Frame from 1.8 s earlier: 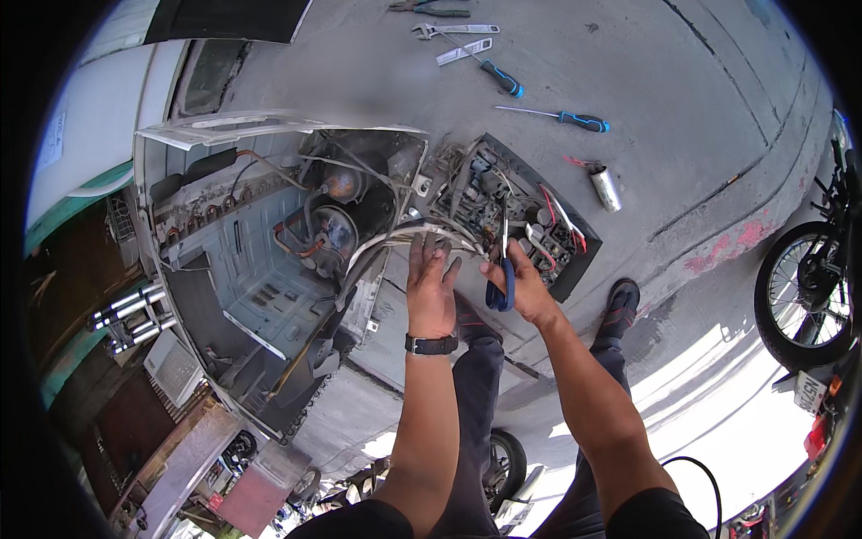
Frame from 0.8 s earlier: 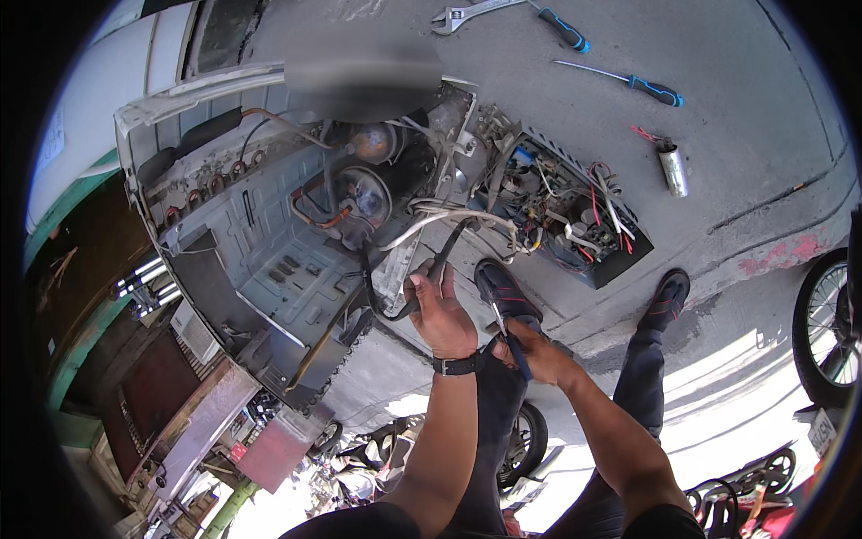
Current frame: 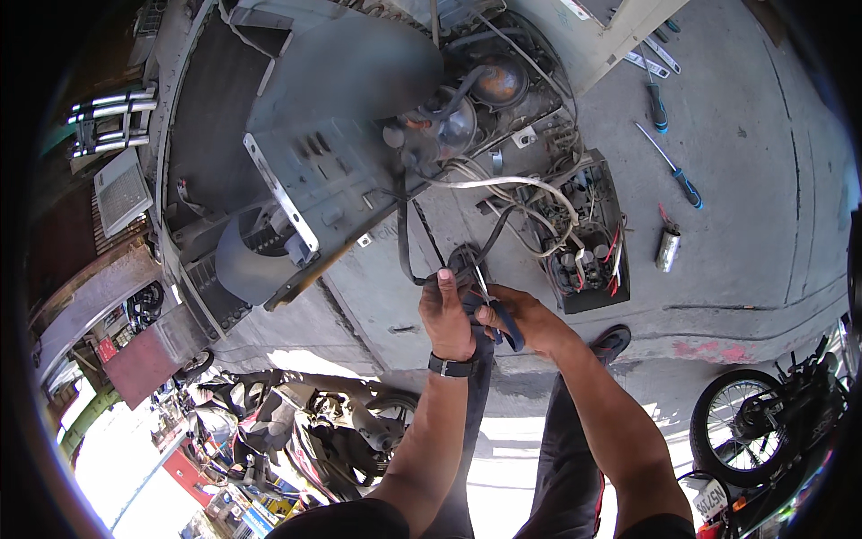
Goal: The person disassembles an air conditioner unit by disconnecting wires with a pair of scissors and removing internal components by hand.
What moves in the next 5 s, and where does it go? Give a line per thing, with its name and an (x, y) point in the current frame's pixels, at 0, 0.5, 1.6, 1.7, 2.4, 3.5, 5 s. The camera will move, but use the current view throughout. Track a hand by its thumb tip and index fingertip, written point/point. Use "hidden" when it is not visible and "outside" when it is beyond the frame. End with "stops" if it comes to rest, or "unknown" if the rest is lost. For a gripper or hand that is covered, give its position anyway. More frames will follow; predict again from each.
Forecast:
blue-handled scissors: (492, 305) (486, 309) (501, 309) (503, 324) (524, 384) (744, 262) (718, 280)
metal electrical control box: (582, 232) (582, 232) (582, 232) (582, 232) (556, 227) (627, 249) (605, 292)
thick black cable: (405, 259) (399, 253) (390, 241) (414, 239) (464, 255) stops
left hand: (441, 272)/(458, 274) (438, 264)/(456, 271) (419, 251)/(432, 255) (450, 254)/(455, 256) (538, 280)/(530, 260) (626, 330)/(591, 304) (607, 363)/(591, 339)
right hand: (478, 311)/(472, 302) (463, 314)/(478, 312) (480, 321)/(495, 318) (493, 339)/(515, 322) (510, 394)/(524, 387) (733, 270)/(747, 248) (712, 288)/(714, 284)

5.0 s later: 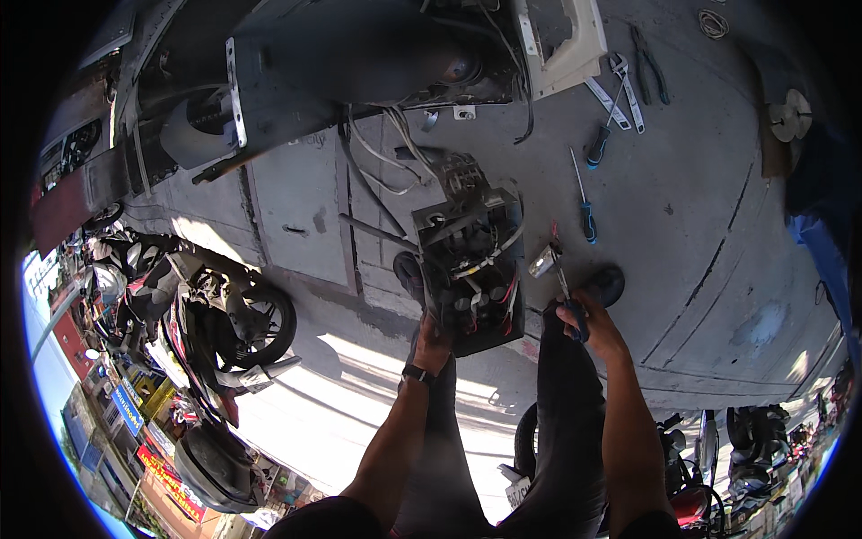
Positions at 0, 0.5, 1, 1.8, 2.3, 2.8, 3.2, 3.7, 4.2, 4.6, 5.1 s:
blue-handled scissors: (570, 305) (552, 263) (476, 302) (502, 285) (499, 339) (502, 314) (503, 309) (509, 314) (514, 316) (501, 321) (501, 320)
metal electrical control box: (471, 267) (516, 254) (467, 284) (471, 262) (454, 260) (458, 255) stops
left hand: (451, 327)/(444, 300) (473, 323)/(453, 289) (484, 317)/(479, 309) (487, 308)/(485, 308) (476, 233)/(466, 224) (477, 236)/(473, 226) (498, 255)/(492, 262) (494, 257)/(493, 266) (485, 266)/(486, 273) stops
right hand: (560, 308)/(566, 306) (541, 256)/(551, 239) (475, 315)/(477, 289) (506, 295)/(505, 275) (486, 333)/(494, 325) (497, 295)/(494, 300) (495, 296)/(493, 299) (498, 303)/(499, 305) (510, 303)/(504, 313) (496, 313)/(491, 317) (501, 308)/(490, 319)

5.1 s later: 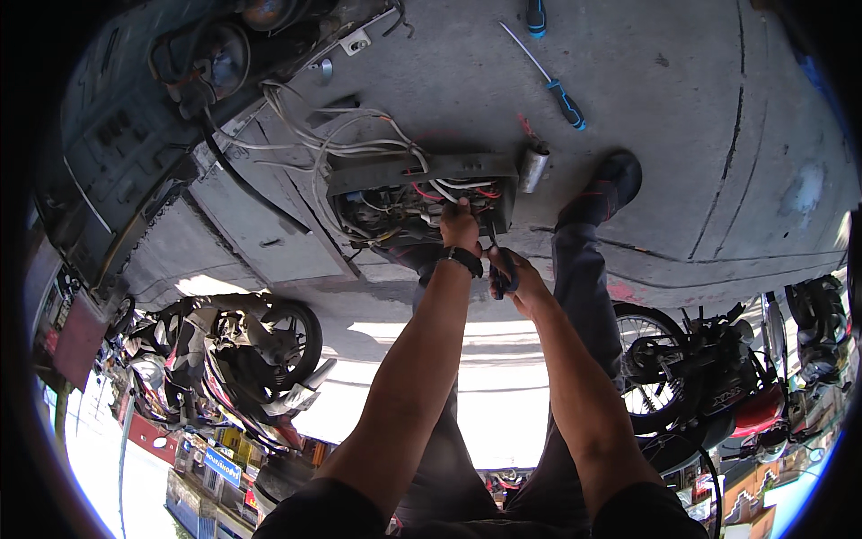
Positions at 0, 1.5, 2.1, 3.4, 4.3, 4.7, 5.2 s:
blue-handled scissors: (498, 260) (520, 263) (516, 250) (509, 255) (498, 248) (504, 280) (476, 282)
left hand: (461, 196)/(468, 205) (452, 194)/(461, 202) (469, 164)/(472, 187) (467, 207)/(468, 201) (456, 204)/(467, 204) (450, 213)/(438, 210) (419, 108)/(401, 111)
right hand: (492, 247)/(487, 263) (500, 263)/(509, 270) (505, 229)/(502, 249) (497, 236)/(497, 259) (477, 238)/(485, 251) (482, 277)/(497, 289) (455, 293)/(474, 284)

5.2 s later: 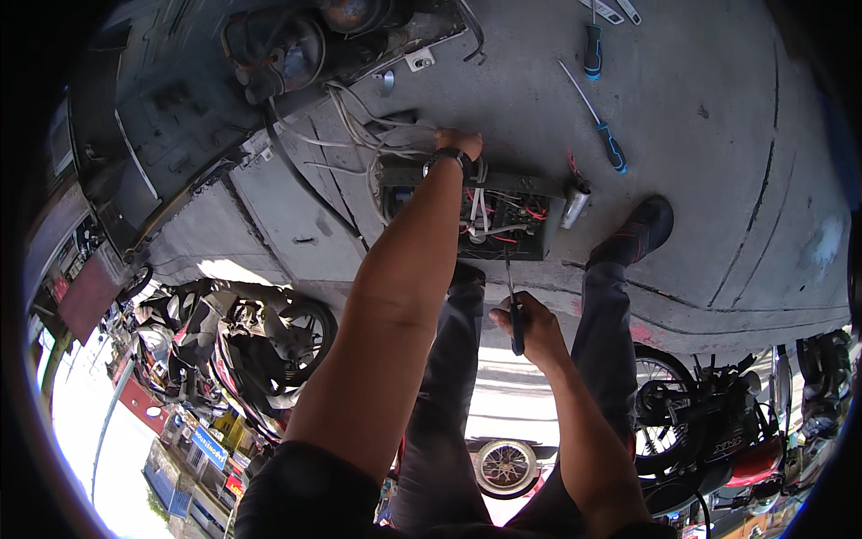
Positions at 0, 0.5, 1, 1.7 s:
blue-handled scissors: (513, 307) (519, 304) (524, 304) (494, 381)
metal electrical control box: (471, 213) (471, 213) (471, 213) (610, 153)
bundle of white wires: (393, 143) (384, 130) (407, 122) (407, 122)
left hand: (480, 134)/(461, 133) (428, 103)/(416, 117) (491, 117)/(484, 103) (563, 151)/(559, 129)
right hand: (493, 315)/(510, 309) (499, 309)/(513, 305) (505, 312)/(519, 302) (493, 402)/(506, 381)

